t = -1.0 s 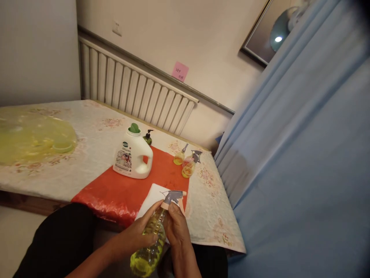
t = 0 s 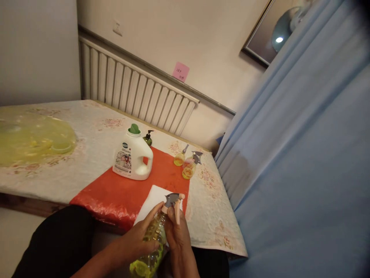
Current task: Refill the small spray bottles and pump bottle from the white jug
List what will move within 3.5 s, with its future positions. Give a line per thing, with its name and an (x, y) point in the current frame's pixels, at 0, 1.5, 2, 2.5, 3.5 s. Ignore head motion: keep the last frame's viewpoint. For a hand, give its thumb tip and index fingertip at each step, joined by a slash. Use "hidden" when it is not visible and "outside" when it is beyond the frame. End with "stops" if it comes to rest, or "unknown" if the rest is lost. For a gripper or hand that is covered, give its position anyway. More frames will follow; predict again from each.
clear yellow spray bottle with grey trigger head: (152, 246) (156, 233) (156, 237) (158, 234) (168, 219)
right hand: (169, 206)/(166, 205) (173, 203)/(173, 201) (173, 202)/(172, 201) (174, 202)/(172, 201) (178, 196)/(176, 195)

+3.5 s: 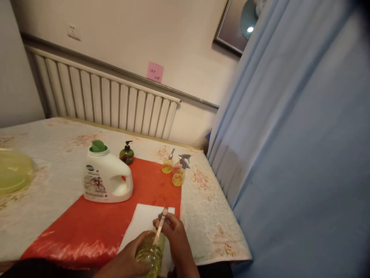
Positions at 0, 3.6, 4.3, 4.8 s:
clear yellow spray bottle with grey trigger head: (150, 253) hidden (161, 174) (161, 174)
dark green bottle with green label: (127, 156) (121, 155) (130, 155) (134, 184)
black pump head with white tube: (128, 144) (122, 146) (135, 146) (147, 171)
right hand: (160, 221)/(159, 218) (124, 154)/(129, 149) (135, 149)/(138, 149) (148, 173)/(153, 175)

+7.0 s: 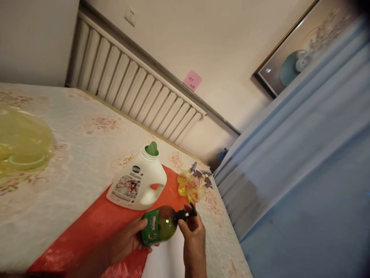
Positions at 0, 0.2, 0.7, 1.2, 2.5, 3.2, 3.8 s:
dark green bottle with green label: (158, 225) (158, 225) (157, 222) (156, 219) (154, 217) (151, 224) (146, 228)
black pump head with white tube: (186, 214) (186, 212) (194, 210) (218, 212) (176, 213) stops
left hand: (149, 217)/(162, 218) (148, 216)/(161, 219) (147, 213)/(160, 220) (145, 209)/(158, 218) (143, 210)/(154, 207) unknown
right hand: (180, 217)/(185, 205) (179, 218)/(185, 203) (189, 212)/(194, 202) (216, 211)/(220, 205) (177, 216)/(177, 210) (157, 237)/(162, 209) (146, 242)/(155, 212)

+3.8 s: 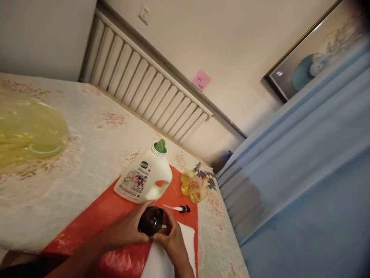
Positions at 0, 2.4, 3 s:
dark green bottle with green label: (151, 222) (152, 214) (152, 214)
white jug with green spout: (145, 176) (210, 234) (217, 245)
left hand: (149, 236)/(158, 204) (149, 228)/(159, 199) (147, 228)/(157, 199)
right hand: (151, 234)/(160, 207) (226, 209)/(224, 217) (223, 225)/(223, 231)

